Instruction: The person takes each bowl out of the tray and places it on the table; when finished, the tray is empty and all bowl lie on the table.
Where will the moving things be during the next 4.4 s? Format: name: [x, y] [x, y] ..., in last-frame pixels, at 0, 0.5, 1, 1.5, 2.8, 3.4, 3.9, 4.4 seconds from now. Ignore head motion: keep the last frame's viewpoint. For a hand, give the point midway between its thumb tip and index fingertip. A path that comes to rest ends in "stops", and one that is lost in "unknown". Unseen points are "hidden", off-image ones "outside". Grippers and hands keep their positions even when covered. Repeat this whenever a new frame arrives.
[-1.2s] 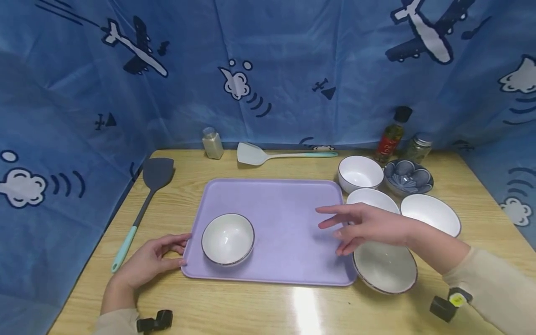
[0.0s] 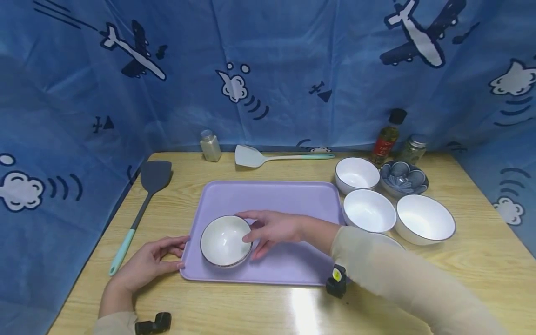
cream bowl with dark rim: [226, 242] [233, 244] [256, 234] [300, 237] [439, 261] [453, 265] [452, 268] [449, 275]
right hand: [241, 225] [246, 226] [271, 217] [310, 219] [432, 235] [450, 238] [448, 242] [443, 250]

